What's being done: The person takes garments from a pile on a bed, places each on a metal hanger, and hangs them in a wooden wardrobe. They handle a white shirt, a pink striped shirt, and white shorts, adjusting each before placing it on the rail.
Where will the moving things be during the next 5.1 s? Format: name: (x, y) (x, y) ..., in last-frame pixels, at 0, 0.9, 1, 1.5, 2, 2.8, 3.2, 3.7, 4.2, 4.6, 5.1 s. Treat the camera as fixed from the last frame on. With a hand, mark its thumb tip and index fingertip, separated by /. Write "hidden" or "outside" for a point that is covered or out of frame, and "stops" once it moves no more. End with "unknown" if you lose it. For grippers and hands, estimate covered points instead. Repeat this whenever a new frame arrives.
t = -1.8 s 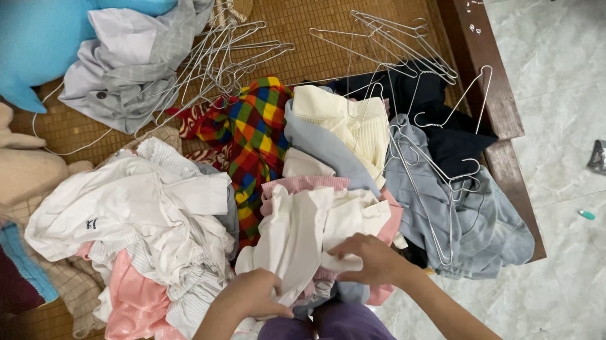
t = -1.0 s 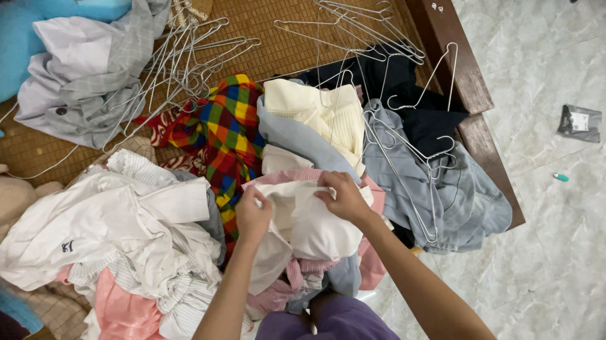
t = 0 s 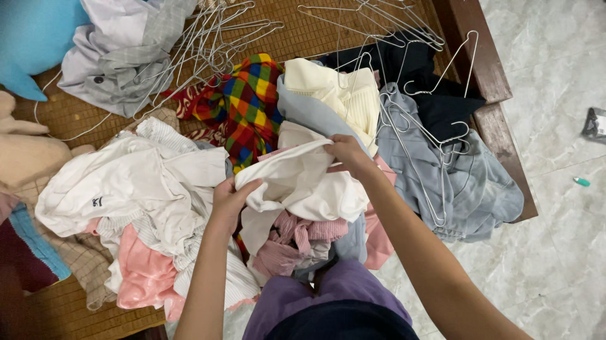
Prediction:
white collared shirt: (295, 184) (295, 191) (298, 200) (303, 208) (297, 206) (287, 204) (293, 201) (292, 203) (289, 201) (289, 205) (289, 222)
left hand: (258, 183)/(257, 180) (234, 211)/(242, 207) (252, 228)/(258, 222) (256, 250)/(260, 231) (256, 247)/(246, 233) (238, 251)/(251, 226) (260, 253)/(266, 239) (251, 252)/(247, 248) (254, 252)/(256, 244) (249, 257)/(250, 247) (224, 286)/(217, 293)
right hand: (325, 147)/(322, 149) (355, 170)/(334, 141) (340, 184)/(323, 166) (344, 210)/(341, 206) (328, 213)/(326, 204) (343, 191)/(343, 171) (353, 192)/(355, 173) (354, 178)/(359, 167) (350, 178)/(349, 168) (352, 178)/(344, 170) (365, 169)/(354, 166)

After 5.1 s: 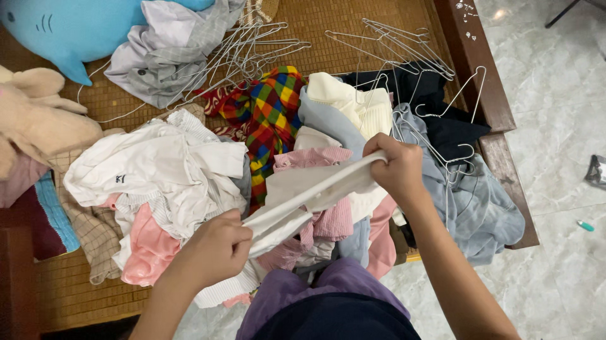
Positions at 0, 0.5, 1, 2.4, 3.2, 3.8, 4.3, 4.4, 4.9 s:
white collared shirt: (308, 194) (313, 194) (312, 194) (318, 186) (319, 187) (320, 187) (321, 186) (320, 185) (326, 174)
metal wire hanger: (434, 168) (434, 168) (434, 168) (442, 149) (414, 165) (375, 186) (384, 167) (382, 166) (389, 158)
left hand: (243, 244)/(236, 250) (258, 188)/(245, 173) (280, 162)/(280, 159) (289, 162)/(285, 159) (292, 164)/(287, 162) (293, 165)/(289, 164) (295, 165)/(290, 164) (298, 162)/(293, 161) (323, 152)/(318, 152)
right hand: (378, 155)/(369, 151) (355, 140)/(349, 136) (345, 130)/(348, 130) (440, 113)/(420, 128) (424, 143)/(422, 142) (396, 160)/(388, 169) (413, 156)/(410, 152) (413, 154)/(411, 151) (413, 152)/(418, 149)

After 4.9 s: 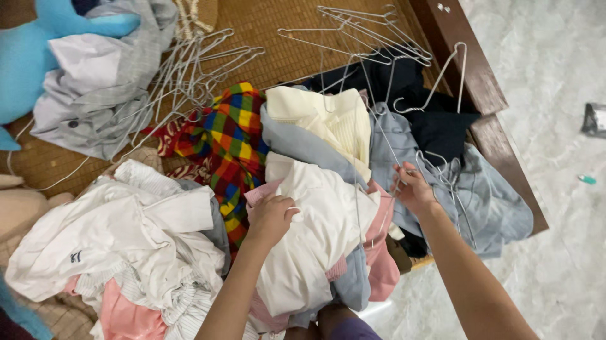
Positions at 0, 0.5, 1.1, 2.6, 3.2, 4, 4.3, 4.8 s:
white collared shirt: (308, 227) (315, 234) (306, 236) (306, 236) (306, 236) (306, 236) (306, 236) (304, 254)
metal wire hanger: (377, 175) (365, 204) (364, 218) (335, 197) (331, 204) (344, 230) (346, 223) (319, 194)
metal wire hanger: (445, 194) (445, 194) (445, 194) (464, 181) (428, 188) stops
metal wire hanger: (456, 198) (456, 198) (456, 198) (474, 142) (474, 123) stops
left hand: (297, 210)/(291, 211) (313, 205)/(302, 201) (363, 198)/(361, 194) (368, 210)/(365, 210) (352, 212)/(350, 214) (336, 233)/(335, 231) (300, 265)/(290, 230) (248, 276)/(248, 271)
right hand: (403, 172)/(407, 166) (390, 188)/(399, 189) (400, 187)/(378, 197) (399, 190)/(409, 195) (409, 178)/(381, 169) (364, 276)/(366, 237) (334, 208)/(333, 213) (288, 189)/(302, 199)

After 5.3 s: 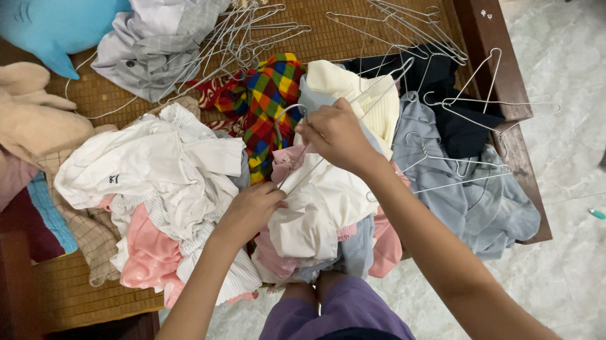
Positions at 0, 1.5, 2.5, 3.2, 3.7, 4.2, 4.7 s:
white collared shirt: (317, 203) outside outside hidden hidden hidden hidden
right hand: (297, 132)/(310, 142) outside outside unknown

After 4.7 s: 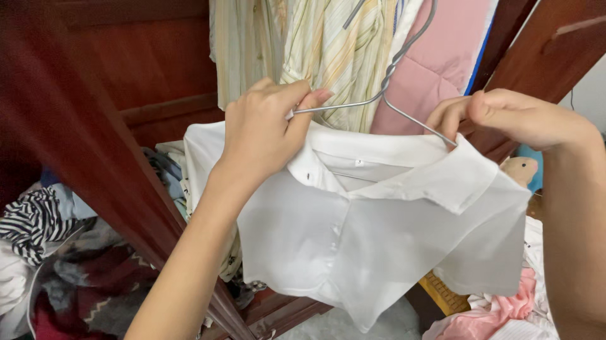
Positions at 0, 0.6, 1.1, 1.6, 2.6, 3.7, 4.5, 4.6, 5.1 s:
white collared shirt: (360, 222) (351, 238) (357, 241) (359, 227) outside outside outside outside outside
metal wire hanger: (374, 118) (354, 124) (328, 101) (309, 93) outside outside outside outside outside
left hand: (324, 95)/(309, 111) (311, 96)/(297, 103) (276, 84)/(277, 90) (256, 112)/(238, 114) outside outside outside outside (260, 27)/(237, 39)
right hand: (472, 113)/(458, 150) (428, 155)/(427, 169) (416, 144)/(419, 110) (420, 96)/(413, 82) unknown

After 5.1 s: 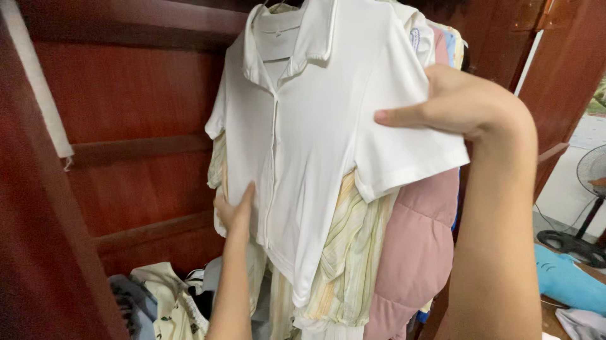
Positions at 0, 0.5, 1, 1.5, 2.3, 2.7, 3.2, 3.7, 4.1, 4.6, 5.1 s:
white collared shirt: (308, 137) (305, 131) (316, 140) (312, 144) (301, 209) (301, 209) hidden hidden hidden hidden hidden
left hand: (255, 184)/(228, 192) (252, 218)/(247, 231) (268, 227)/(278, 230) (261, 255)/(257, 248) (272, 291)/(271, 284) outside outside outside outside outside outside
right hand: (380, 118)/(394, 100) (245, 272)/(248, 266) (286, 246)/(281, 253) (279, 275)/(280, 281) (279, 320)/(278, 305) outside outside outside outside outside outside

